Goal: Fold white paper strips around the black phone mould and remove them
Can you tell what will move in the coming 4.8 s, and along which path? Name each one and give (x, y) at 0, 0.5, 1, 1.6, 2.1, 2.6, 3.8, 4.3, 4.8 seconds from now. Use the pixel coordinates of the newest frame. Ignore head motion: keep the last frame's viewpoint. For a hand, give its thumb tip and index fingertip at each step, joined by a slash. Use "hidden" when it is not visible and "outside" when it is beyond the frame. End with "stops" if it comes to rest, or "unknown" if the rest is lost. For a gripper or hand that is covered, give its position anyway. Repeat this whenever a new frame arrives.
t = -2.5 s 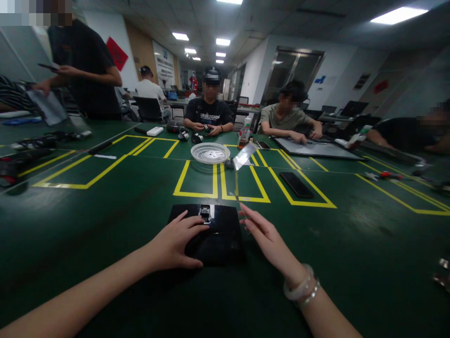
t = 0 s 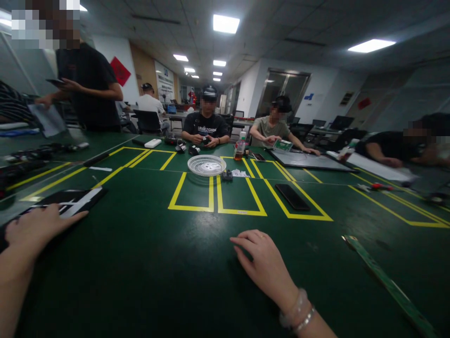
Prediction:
black plastic mould plate: (48, 214) (50, 215) (52, 216) (52, 216) (98, 206) (126, 200) (197, 253) (196, 253) (189, 250)
white flat ribbon strip: (69, 211) (96, 206) (122, 201) (188, 249) (236, 214) (234, 212) (184, 258) (182, 260) (177, 257)
right hand: (239, 247)/(229, 241) (239, 248)/(230, 242) (237, 249)/(226, 238) (225, 266)/(214, 252) (253, 232)/(250, 224) (253, 231)/(249, 225) (227, 266)/(216, 261) (219, 278)/(214, 267) (229, 258)/(220, 246)

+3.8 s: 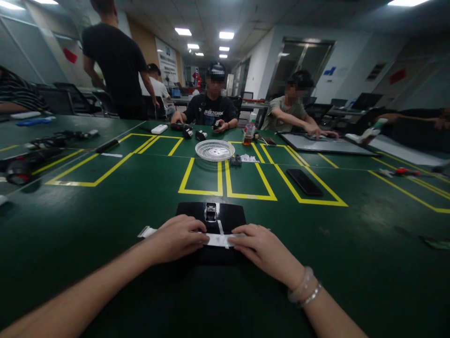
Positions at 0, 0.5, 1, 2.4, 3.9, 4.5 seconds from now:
black plastic mould plate: (210, 233) (210, 233) (203, 229) (72, 199) (74, 198) (192, 205)
white flat ribbon strip: (197, 238) (195, 239) (191, 236) (96, 205) (278, 199) (283, 203)
left hand: (197, 244)/(209, 240) (202, 253)/(210, 244) (202, 257)/(211, 222) (114, 194)/(106, 194) (126, 185)/(118, 188) (189, 227)/(189, 202)
right hand: (239, 246)/(227, 241) (231, 256)/(226, 247) (241, 239)/(231, 228) (243, 235)/(235, 228) (279, 202)/(278, 200) (285, 204)/(279, 205)

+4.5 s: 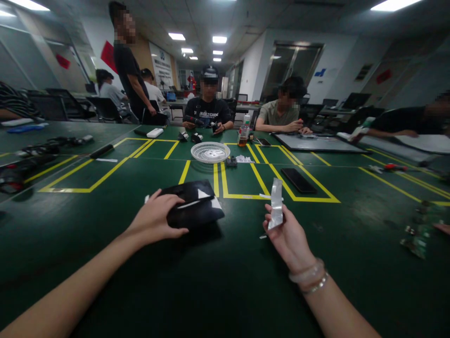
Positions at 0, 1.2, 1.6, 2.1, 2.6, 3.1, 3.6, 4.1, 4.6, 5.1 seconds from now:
black plastic mould plate: (187, 207) (201, 232) (202, 232) (176, 200) (91, 195) (83, 201) (82, 204) (82, 204) (83, 202) (93, 200)
white flat ribbon strip: (276, 201) (194, 236) (195, 237) (172, 208) (97, 200) (95, 202) (127, 196) (197, 231) (264, 184) (272, 205)
left hand: (186, 229)/(184, 204) (203, 259)/(208, 247) (203, 260)/(211, 221) (181, 221)/(179, 196) (116, 197)/(105, 191) (112, 200)/(98, 206) (135, 198)/(133, 194) (188, 234)/(196, 223) (118, 197)/(101, 196) (120, 200)/(106, 190)
right hand: (278, 202)/(272, 203) (235, 247)/(224, 242) (234, 244)/(224, 237) (246, 225)/(237, 214) (244, 227)/(236, 222) (244, 227)/(237, 223) (243, 228)/(234, 221) (229, 245)/(219, 239) (272, 200)/(272, 195) (274, 202)/(272, 199)

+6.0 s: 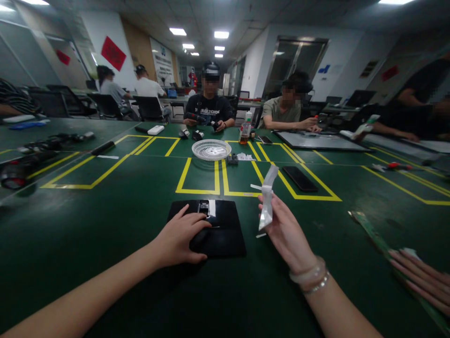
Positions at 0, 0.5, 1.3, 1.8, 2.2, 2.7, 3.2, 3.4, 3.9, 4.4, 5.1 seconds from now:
black plastic mould plate: (206, 229) (202, 229) (199, 224) (125, 185) (89, 195) (92, 195) (92, 195) (92, 195) (92, 195) (93, 195) (129, 186)
white flat ribbon strip: (267, 195) (191, 238) (190, 235) (127, 195) (102, 198) (110, 198) (111, 201) (142, 193) (201, 232) (241, 183) (257, 185)
left hand: (203, 257)/(212, 226) (208, 256)/(211, 249) (200, 250)/(207, 217) (147, 195)/(137, 183) (120, 197)/(113, 203) (121, 193)/(114, 198) (124, 196)/(117, 196) (146, 196)/(145, 188) (192, 236)/(204, 228) (124, 195)/(113, 193) (143, 195)/(132, 182)
right hand: (271, 198)/(268, 192) (233, 244)/(220, 240) (245, 224)/(236, 215) (245, 224)/(237, 219) (242, 226)/(243, 229) (243, 226)/(243, 230) (241, 227)/(241, 231) (238, 231)/(237, 233) (231, 249)/(232, 244) (259, 204)/(260, 202) (267, 200)/(265, 199)

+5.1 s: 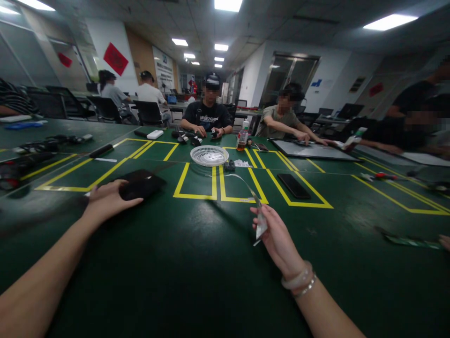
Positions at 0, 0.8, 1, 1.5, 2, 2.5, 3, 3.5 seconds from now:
black plastic mould plate: (127, 190) (200, 231) (199, 232) (198, 232) (195, 229) (120, 188) (88, 196) (92, 198)
white flat ribbon strip: (252, 192) (209, 201) (199, 225) (189, 240) (186, 237) (120, 197) (100, 200) (106, 200)
left hand: (140, 198)/(130, 186) (196, 261)/(206, 226) (199, 262)/(202, 247) (199, 257)/(206, 225) (193, 252)/(204, 219) (140, 197)/(130, 185) (120, 197)/(106, 195) (122, 199)/(114, 204)
right hand: (261, 206)/(260, 205) (240, 225)/(236, 211) (230, 242)/(220, 232) (225, 251)/(217, 245) (235, 235)/(226, 219) stops

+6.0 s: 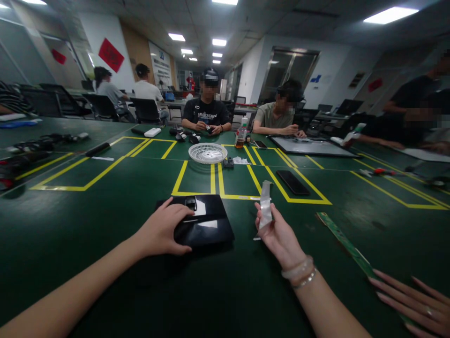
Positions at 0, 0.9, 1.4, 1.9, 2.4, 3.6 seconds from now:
black plastic mould plate: (194, 223) (204, 236) (201, 234) (201, 235) (168, 198) hidden
white flat ribbon strip: hidden (211, 179) (183, 244) (184, 244) (157, 211) hidden
left hand: (188, 247)/(195, 215) (200, 266)/(204, 242) (199, 259)/(199, 247) (201, 267)/(210, 225) (172, 220)/(171, 193) unknown

